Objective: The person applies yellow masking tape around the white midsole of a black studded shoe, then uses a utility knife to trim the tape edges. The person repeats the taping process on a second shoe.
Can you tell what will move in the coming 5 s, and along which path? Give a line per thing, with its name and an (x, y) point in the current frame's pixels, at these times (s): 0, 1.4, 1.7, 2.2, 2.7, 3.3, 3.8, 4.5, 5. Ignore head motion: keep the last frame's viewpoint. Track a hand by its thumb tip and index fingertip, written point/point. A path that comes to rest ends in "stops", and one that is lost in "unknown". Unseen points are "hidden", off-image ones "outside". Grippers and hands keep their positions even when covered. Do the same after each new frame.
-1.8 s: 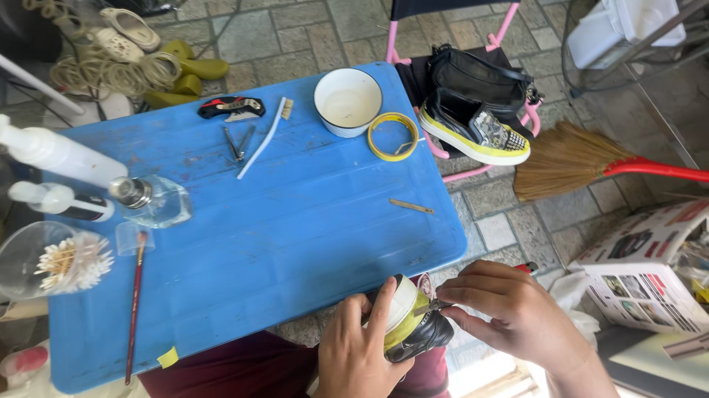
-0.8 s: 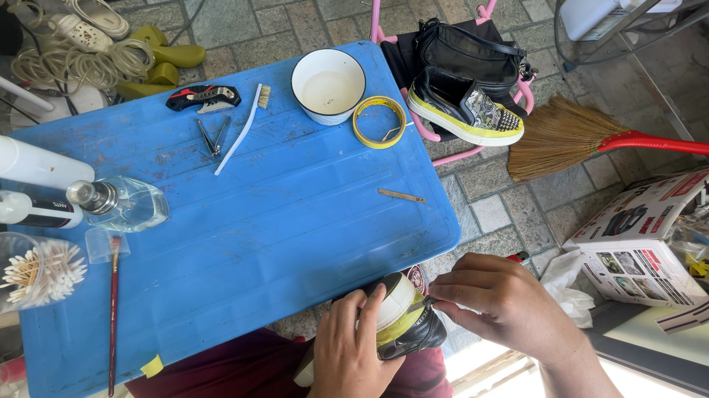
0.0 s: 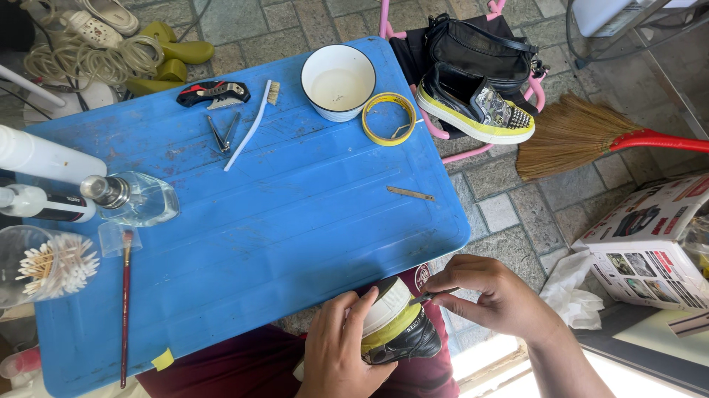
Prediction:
black studded shoe with white sole: (392, 326) (319, 368) (318, 371) (316, 374) (314, 371) (310, 372) (302, 370) (265, 356) (249, 347)
slim gray utility knife: (428, 296) (356, 338) (355, 342) (357, 340) (358, 333) (360, 327) (361, 323) (355, 327) (377, 295)
left hand: (397, 352)/(371, 288) (345, 395)/(295, 321) outside/(306, 322) outside/(306, 326) outside/(300, 324) outside/(293, 323) outside/(288, 323) (216, 383)/(248, 286) (189, 303)/(237, 256)
right hand: (436, 307)/(425, 288) (363, 359)/(342, 334) (363, 363)/(343, 339) (365, 355)/(345, 336) (362, 343)/(348, 330) (363, 338)/(351, 325) (360, 333)/(350, 324) (338, 343)/(331, 320) (359, 308)/(352, 294)

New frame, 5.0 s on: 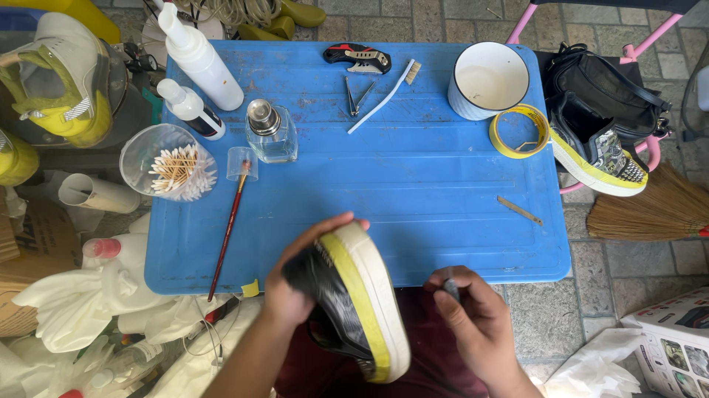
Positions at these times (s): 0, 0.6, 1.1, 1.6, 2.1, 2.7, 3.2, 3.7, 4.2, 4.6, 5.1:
black studded shoe with white sole: (349, 301) (372, 276) (381, 237) (371, 224) (379, 216) (376, 216) (370, 236) (370, 234) (379, 223) stops
slim gray utility knife: (452, 292) (455, 297) (481, 268) (486, 262) (496, 258) (532, 213) (488, 194) (505, 204) stops
yellow masking tape roll: (518, 132) (518, 132) (518, 132) (518, 132) (518, 132) (518, 132) (518, 132) (510, 131) (550, 211) (509, 290) (489, 299)
left hand: (307, 243)/(350, 213) (415, 218)/(453, 216) (441, 177)/(454, 158) (372, 280)/(399, 201) (372, 263)/(403, 198) (385, 249)/(429, 201) (398, 283)/(423, 251) (397, 297)/(414, 261) (422, 286)/(430, 264) (484, 286)/(495, 256) (459, 315)/(473, 290)
right hand: (441, 297)/(437, 282) (467, 279)/(453, 228) (455, 260)/(455, 227) (452, 264)/(453, 227) (463, 253)/(459, 216) (499, 223)/(535, 199) (470, 211)/(474, 184) (509, 161)/(512, 146) (588, 246)/(555, 249) (557, 266)/(522, 271) (499, 268)/(483, 282)

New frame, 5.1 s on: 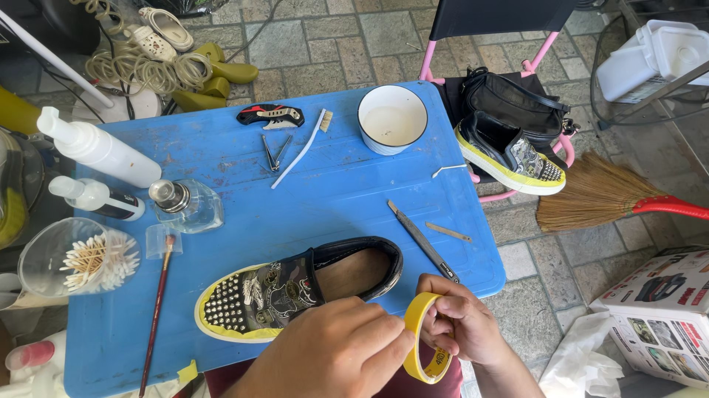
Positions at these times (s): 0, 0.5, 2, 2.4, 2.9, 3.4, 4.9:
black studded shoe with white sole: (297, 287) (297, 287) (283, 263) (284, 264) (279, 267) (279, 278) (280, 278)
yellow masking tape roll: (428, 338) (420, 360) (410, 251) (409, 251) (416, 263) (425, 255) (422, 255)
left hand: (391, 367)/(402, 338) (394, 364)/(395, 351) (385, 247)/(370, 242) (379, 251)/(372, 247) (368, 275)/(358, 276) (353, 283)/(344, 285) (352, 286)/(353, 275)
right hand: (443, 298)/(432, 313) (430, 321)/(423, 335) (413, 277)/(406, 257) (411, 288)/(414, 269) (413, 304)/(431, 284) (414, 300)/(385, 280) (408, 297)/(377, 276)

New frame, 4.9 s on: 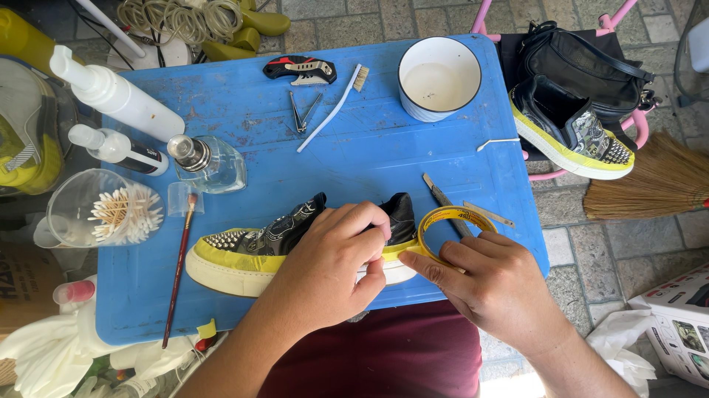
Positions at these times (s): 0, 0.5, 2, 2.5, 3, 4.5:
left hand: (375, 261)/(377, 251) (376, 261)/(376, 253) (374, 258)/(366, 248) (393, 252)/(391, 198) (395, 255)/(406, 197) (390, 256)/(387, 227)

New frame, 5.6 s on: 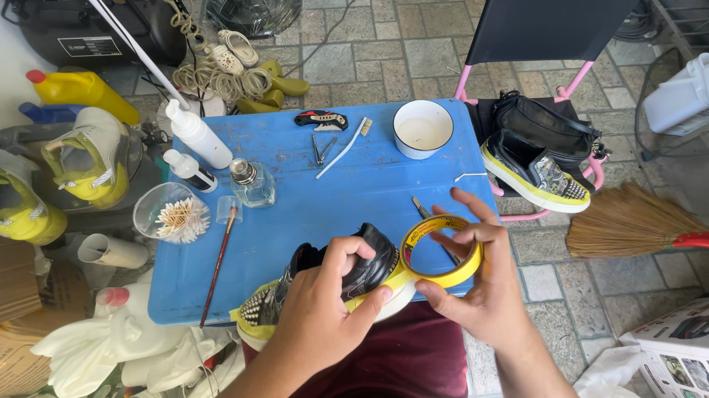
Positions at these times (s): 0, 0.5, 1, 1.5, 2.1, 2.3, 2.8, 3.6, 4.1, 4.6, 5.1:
black studded shoe with white sole: (327, 287) (394, 314) (393, 312) (391, 313) (392, 318) (392, 319) (392, 321) (390, 329) (391, 333) stops
yellow masking tape roll: (441, 251) (438, 264) (437, 259) (432, 255) (430, 260) (431, 262) (432, 267) (428, 275) (432, 283) (440, 285) (430, 289)
left hand: (390, 288)/(368, 249) (406, 314)/(385, 280) (403, 317)/(382, 284) (406, 318)/(379, 287) (403, 327)/(374, 301) (402, 331)/(372, 303) (405, 325)/(372, 307) (404, 331)/(363, 316) (406, 337)/(362, 319) (406, 334)/(365, 318) (401, 343)/(363, 313)
right hand: (419, 287)/(459, 234) (414, 304)/(448, 222) (415, 300)/(446, 222) (411, 298)/(439, 217) (408, 301)/(438, 225) (409, 301)/(442, 226) (408, 306)/(444, 232) (408, 315)/(436, 249) (409, 321)/(437, 260) (410, 320)/(447, 266) (408, 325)/(431, 268)

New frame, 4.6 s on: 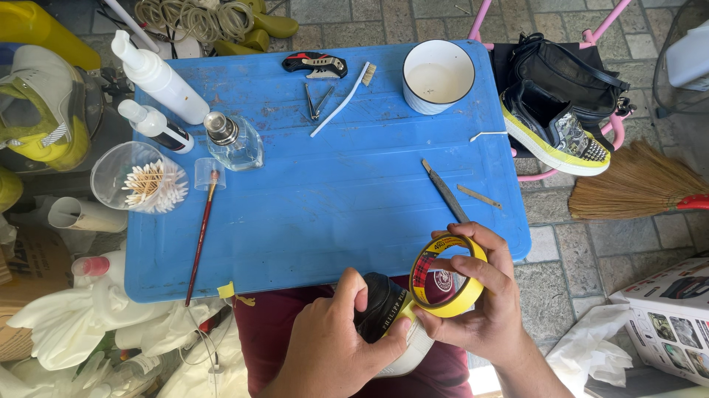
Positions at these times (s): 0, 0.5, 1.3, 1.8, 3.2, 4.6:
black studded shoe with white sole: (390, 324) (386, 327) (374, 332) (366, 333) (347, 331) (338, 333)
yellow masking tape roll: (448, 275) (435, 278) (439, 291) (430, 303) (415, 321) (412, 322)
left hand: (407, 327)/(362, 308) (401, 335)/(360, 300) (393, 337)/(347, 307) (389, 345)/(348, 279) (356, 338)/(357, 300) (345, 343)/(341, 302)
right hand: (412, 311)/(458, 255) (410, 316)/(438, 256) (402, 321)/(443, 270) (399, 332)/(433, 277) (445, 358)/(424, 322) (426, 348)/(409, 323)

